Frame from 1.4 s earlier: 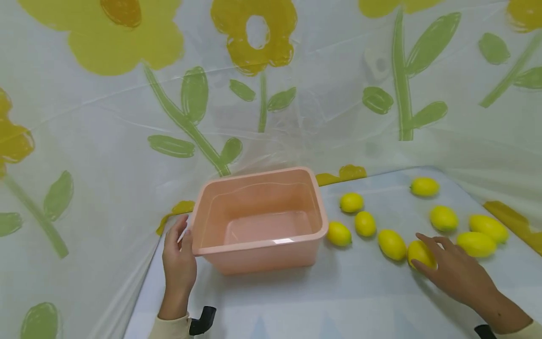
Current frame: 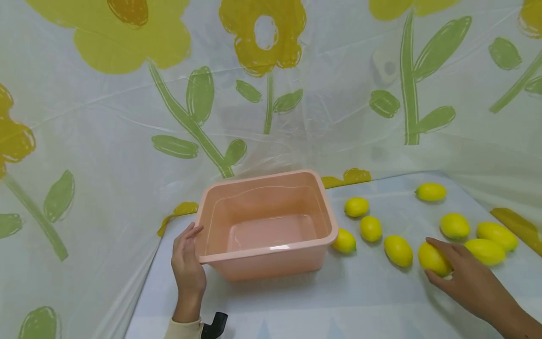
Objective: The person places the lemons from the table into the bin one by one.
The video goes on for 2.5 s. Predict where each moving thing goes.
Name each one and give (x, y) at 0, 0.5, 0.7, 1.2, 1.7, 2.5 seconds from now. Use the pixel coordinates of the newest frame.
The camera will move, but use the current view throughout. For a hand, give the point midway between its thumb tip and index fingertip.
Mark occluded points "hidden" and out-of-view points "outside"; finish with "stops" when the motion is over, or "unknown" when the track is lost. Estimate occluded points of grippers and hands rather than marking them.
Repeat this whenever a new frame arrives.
yellow lemon: (434, 259) (418, 246) (409, 242) (375, 224) (348, 218) (307, 210)
right hand: (426, 257) (408, 247) (400, 243) (368, 225) (342, 219) (301, 213)

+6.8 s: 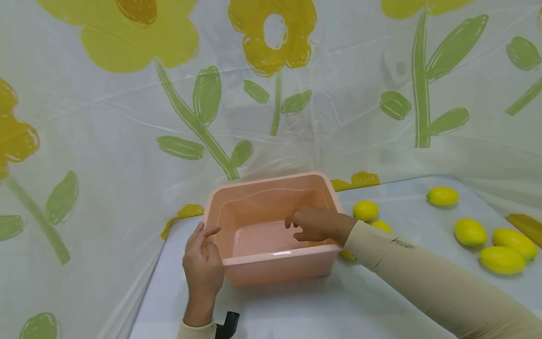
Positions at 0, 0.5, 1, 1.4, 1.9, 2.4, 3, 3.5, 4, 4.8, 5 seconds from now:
yellow lemon: (349, 253) (349, 253) (349, 253) (349, 253) (349, 253) (354, 250) (353, 250) (362, 232) (364, 215) (327, 189) (317, 194)
right hand: (290, 236) (298, 217) (336, 221) (360, 214) (347, 236) (344, 248) (345, 248) (357, 232) (360, 216) (323, 192) (312, 197)

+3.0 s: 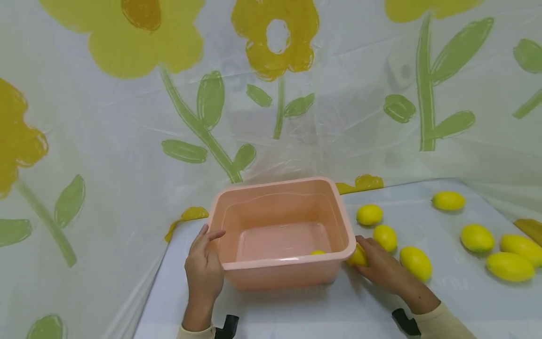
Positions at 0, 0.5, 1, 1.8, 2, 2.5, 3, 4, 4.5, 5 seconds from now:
yellow lemon: (357, 254) (366, 237) (367, 219) (331, 194) (321, 198) (307, 212) (309, 218) hidden hidden (315, 224)
right hand: (348, 252) (360, 236) (364, 220) (326, 196) (315, 201) (300, 216) (305, 224) unknown

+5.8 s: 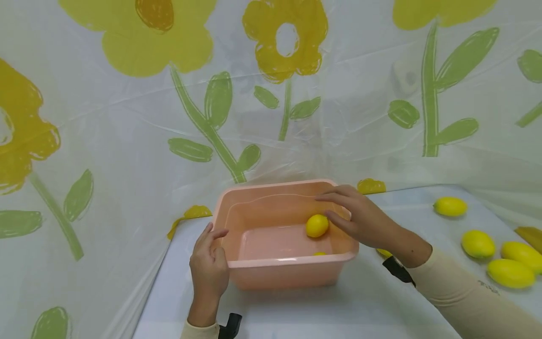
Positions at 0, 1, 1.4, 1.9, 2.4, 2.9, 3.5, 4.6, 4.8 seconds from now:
right hand: (320, 211) (376, 226) (380, 233) (381, 236) (380, 243) (379, 246) (380, 246) (376, 244) (374, 242)

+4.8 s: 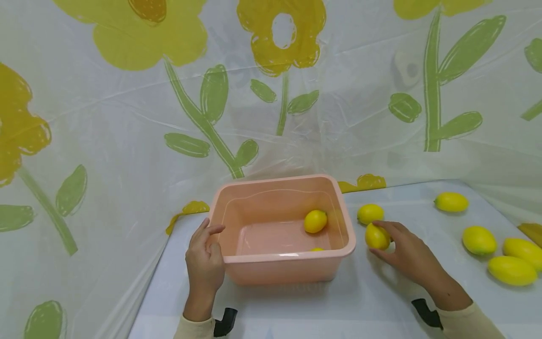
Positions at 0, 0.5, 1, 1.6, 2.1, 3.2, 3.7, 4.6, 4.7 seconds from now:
yellow lemon: (378, 236) (375, 233) (373, 232) (373, 231) (366, 226) (345, 212) (335, 208) (314, 224) (312, 225)
right hand: (372, 238) (370, 234) (369, 234) (370, 235) (365, 232) (341, 217) (330, 214) (306, 231) (306, 233)

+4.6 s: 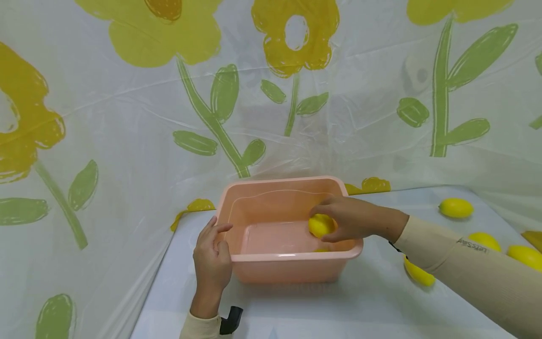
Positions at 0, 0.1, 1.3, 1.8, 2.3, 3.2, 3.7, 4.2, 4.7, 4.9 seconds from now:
yellow lemon: (322, 225) (319, 226) (322, 234) (324, 239) stops

